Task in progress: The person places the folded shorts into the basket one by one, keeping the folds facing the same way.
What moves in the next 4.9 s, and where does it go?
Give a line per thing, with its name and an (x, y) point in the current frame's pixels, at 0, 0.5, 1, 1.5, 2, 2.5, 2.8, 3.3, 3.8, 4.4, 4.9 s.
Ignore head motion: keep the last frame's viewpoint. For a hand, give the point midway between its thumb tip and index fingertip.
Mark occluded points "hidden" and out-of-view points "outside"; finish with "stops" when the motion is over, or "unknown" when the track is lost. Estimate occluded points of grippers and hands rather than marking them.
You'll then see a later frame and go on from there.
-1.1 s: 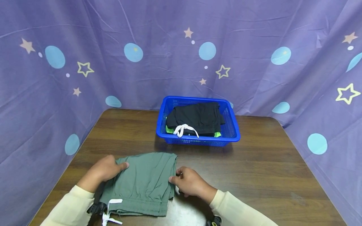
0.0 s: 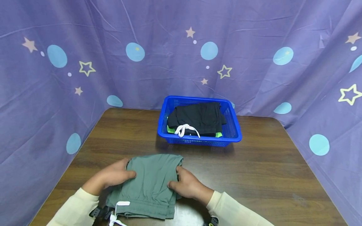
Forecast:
folded green shorts with white drawstring: (148, 186) (149, 186) (151, 179) (155, 165) (165, 150) (172, 141) (177, 136) (184, 127) (189, 122) (193, 116) (196, 113)
left hand: (131, 167) (130, 165) (130, 158) (131, 146) (139, 134) (149, 125) (154, 120) (162, 112) (167, 108) (171, 102) (173, 99)
right hand: (166, 180) (166, 178) (169, 169) (175, 156) (184, 142) (191, 134) (195, 130) (201, 121) (206, 116) (210, 110) (212, 106)

